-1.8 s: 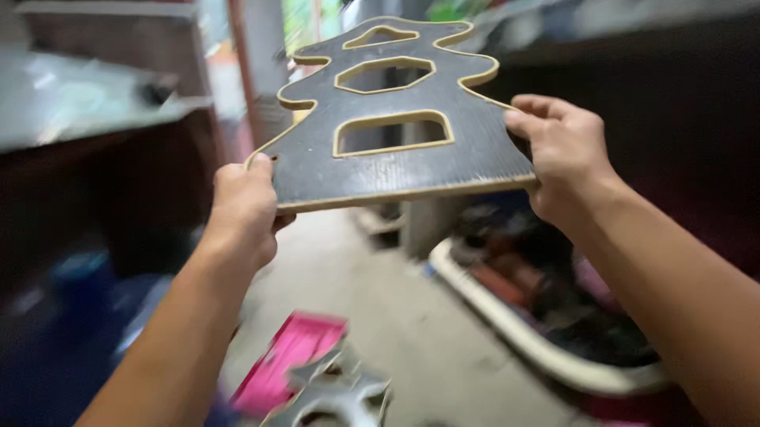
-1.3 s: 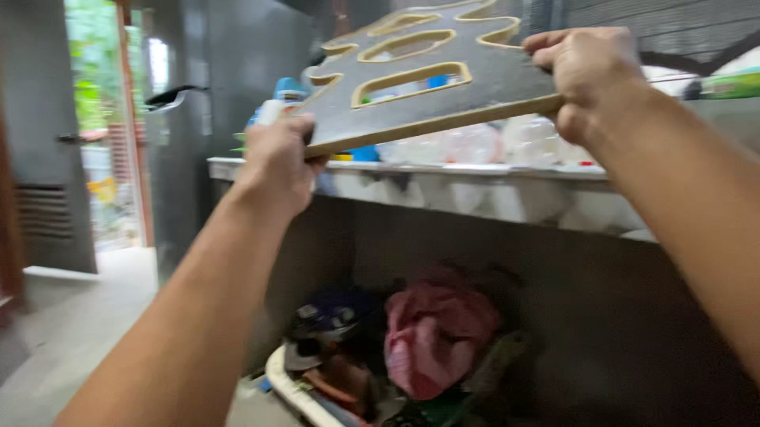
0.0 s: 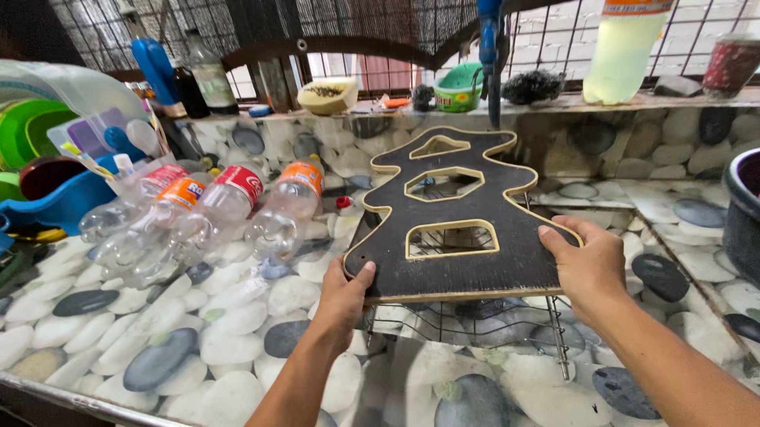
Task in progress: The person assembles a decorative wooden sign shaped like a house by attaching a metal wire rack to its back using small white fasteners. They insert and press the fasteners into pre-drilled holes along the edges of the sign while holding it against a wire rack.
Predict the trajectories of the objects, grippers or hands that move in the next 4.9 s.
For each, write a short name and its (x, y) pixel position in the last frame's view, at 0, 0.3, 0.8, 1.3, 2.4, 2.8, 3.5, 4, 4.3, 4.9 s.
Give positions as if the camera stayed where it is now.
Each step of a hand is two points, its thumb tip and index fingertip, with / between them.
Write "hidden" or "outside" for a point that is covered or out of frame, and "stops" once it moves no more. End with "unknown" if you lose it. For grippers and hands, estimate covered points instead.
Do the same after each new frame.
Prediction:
black tree-shaped wooden panel: (449, 213) (452, 234) (408, 260) hidden hidden hidden hidden hidden hidden hidden
left hand: (372, 263)/(363, 258) (375, 283)/(371, 278) (268, 284)/(243, 267) outside outside outside outside outside outside outside
right hand: (542, 232)/(550, 222) (547, 255)/(555, 246) (410, 248)/(405, 218) outside outside outside outside outside outside outside

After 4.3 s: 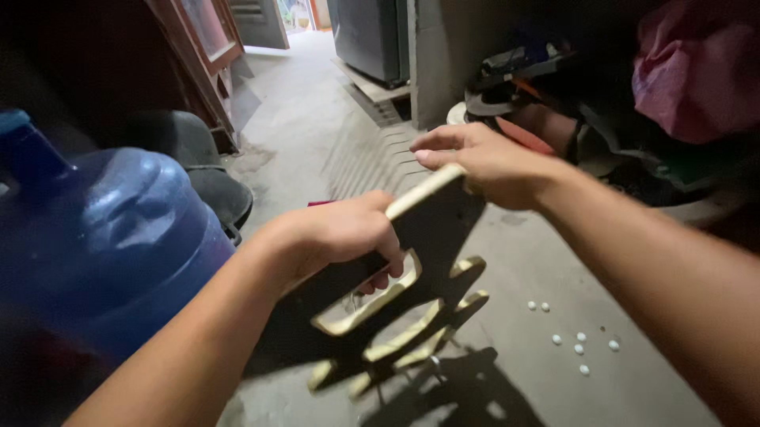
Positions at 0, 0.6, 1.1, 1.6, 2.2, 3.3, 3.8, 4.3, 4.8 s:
black tree-shaped wooden panel with pegs: (386, 297) hidden (338, 287) (320, 283) (554, 279) hidden (433, 326) (421, 326) (452, 327)
metal wire rack: (374, 172) (308, 241) (277, 239) (294, 245) (329, 254) (284, 367) (294, 350) (277, 343) (309, 307)
left hand: (398, 267)/(402, 264) (417, 240)/(421, 243) (352, 204)/(354, 228) (373, 243)/(382, 246) (484, 239)/(468, 234) (443, 276)/(400, 253) (371, 225)/(413, 255) (407, 276)/(403, 264) (395, 283)/(439, 256)
right hand: (419, 157)/(412, 156) (435, 206)/(451, 232) (409, 201)/(425, 224) (413, 212)/(424, 221) (513, 205)/(510, 193) (424, 236)/(429, 252) (430, 241)/(434, 270) (426, 252)/(432, 271) (463, 265)/(438, 236)

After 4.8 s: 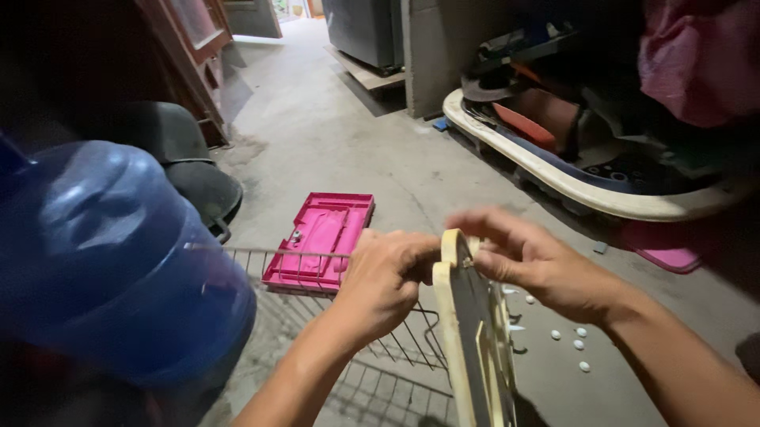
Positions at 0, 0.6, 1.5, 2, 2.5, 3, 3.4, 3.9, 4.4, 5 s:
metal wire rack: (315, 302) (322, 315) (300, 348) (290, 355) (294, 352) (299, 346) (302, 341) (304, 340) (303, 353) (301, 352)
left hand: (404, 276)/(451, 247) (430, 270)/(442, 248) (426, 255)/(443, 241) (427, 250)/(432, 240) (417, 259)/(432, 246) (422, 259)/(441, 239) (428, 258)/(440, 244) (438, 253)/(443, 245) (425, 256)/(436, 249) (425, 259)/(434, 250)
right hand: (477, 256)/(449, 226) (462, 251)/(439, 244) (453, 228)/(464, 258) (455, 245)/(464, 255) (453, 226)/(443, 258) (454, 226)/(448, 261) (455, 231)/(452, 268) (459, 250)/(465, 248) (457, 229)/(449, 265) (455, 245)/(461, 250)

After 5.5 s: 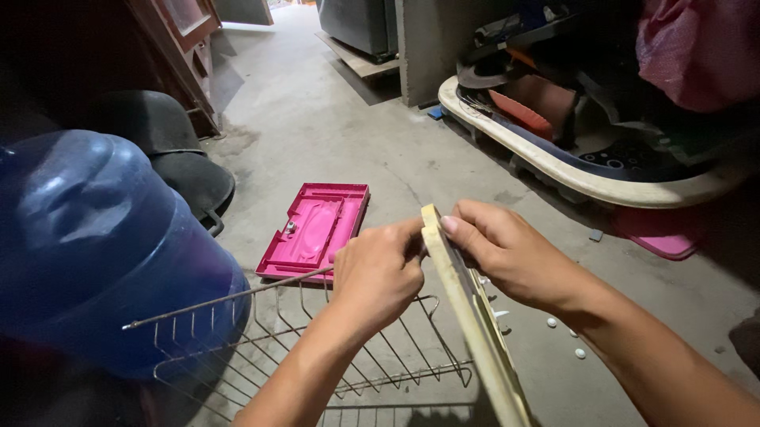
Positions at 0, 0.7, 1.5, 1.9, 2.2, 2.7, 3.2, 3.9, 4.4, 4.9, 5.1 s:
black tree-shaped wooden panel with pegs: (477, 320) (478, 319) (503, 314) (459, 329) (474, 329) (453, 330) (453, 321) (450, 326) (452, 332) (443, 341) (432, 337)
metal wire rack: (285, 344) (286, 341) (283, 365) (281, 346) (300, 326) (288, 314) (294, 308) (274, 338) (278, 352) (261, 375) (249, 373)
left hand: (412, 253)/(430, 234) (414, 253)/(431, 236) (412, 248)/(419, 241) (426, 239)/(412, 241) (414, 281)/(398, 276) (430, 329)/(412, 294) (415, 313)/(380, 284) (390, 313)/(394, 316) (376, 272)/(364, 249) (384, 255)/(381, 258) (380, 254)/(379, 254)
right hand: (446, 222)/(459, 254) (448, 218)/(445, 253) (445, 221)/(440, 236) (445, 224)/(449, 230) (447, 224)/(453, 229) (438, 220)/(445, 226) (440, 209)/(442, 219) (434, 215)/(444, 237) (425, 229)/(437, 240) (406, 240)/(406, 258) (398, 236)/(417, 262)

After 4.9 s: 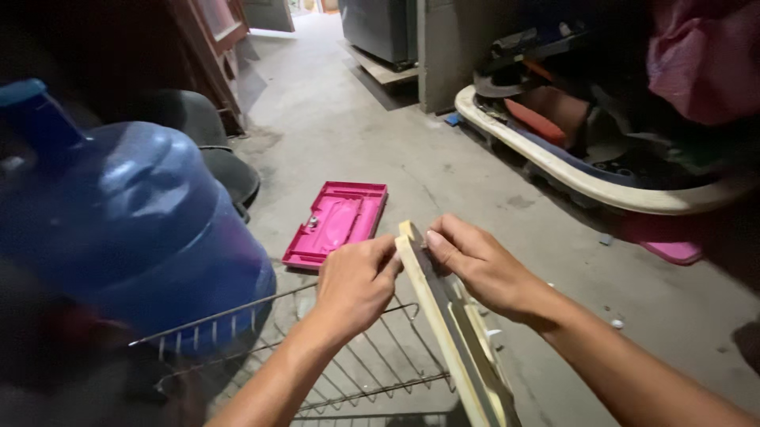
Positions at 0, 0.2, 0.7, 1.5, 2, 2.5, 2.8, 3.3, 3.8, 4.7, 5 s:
black tree-shaped wooden panel with pegs: (460, 330) (449, 327) (450, 330) (451, 330) (453, 328) (454, 326) (454, 326) (453, 329) (503, 313) (517, 279) (507, 286)
metal wire rack: (291, 353) (280, 352) (277, 355) (281, 356) (282, 355) (284, 353) (284, 353) (284, 354) (311, 309) (432, 303) (421, 313)
left hand: (406, 249)/(402, 252) (402, 247)/(400, 248) (397, 260)/(413, 216) (399, 252)/(403, 211) (397, 250)/(399, 213) (398, 248)/(401, 211) (398, 249)/(400, 214) (398, 250)/(400, 217) (435, 226)/(461, 190) (481, 214)/(500, 178) (468, 219)/(483, 180)
right hand: (428, 234)/(426, 253) (420, 231)/(436, 257) (424, 241)/(429, 257) (437, 240)/(429, 249) (459, 259)/(447, 238) (443, 248)/(422, 222) (434, 254)/(425, 239) (428, 258)/(437, 244) (543, 227)/(547, 222) (598, 330)/(588, 323) (584, 324)/(581, 317)

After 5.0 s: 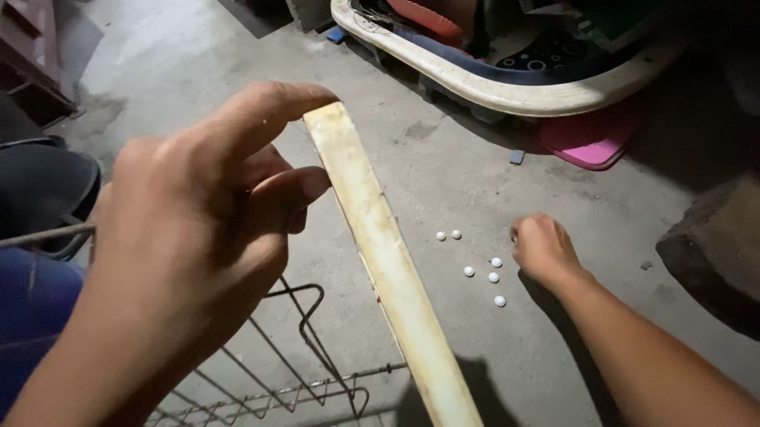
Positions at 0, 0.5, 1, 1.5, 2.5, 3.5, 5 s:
black tree-shaped wooden panel with pegs: (389, 273) (339, 337) (329, 358) (324, 364) (326, 344) (342, 335) (349, 332)
metal wire rack: (249, 356) (15, 415) outside outside outside outside outside
left hand: (318, 180)/(329, 110) (270, 283)/(285, 205) (255, 302)/(263, 236) (251, 302)/(258, 228) (237, 276)/(243, 199) (263, 258)/(283, 190) (260, 269)/(274, 201)
right hand: (521, 248)/(518, 241) (346, 223)/(332, 219) (319, 264)/(310, 261) (318, 255)/(309, 255) (330, 254)/(318, 248) (318, 255)/(315, 244) (314, 249)/(304, 235)

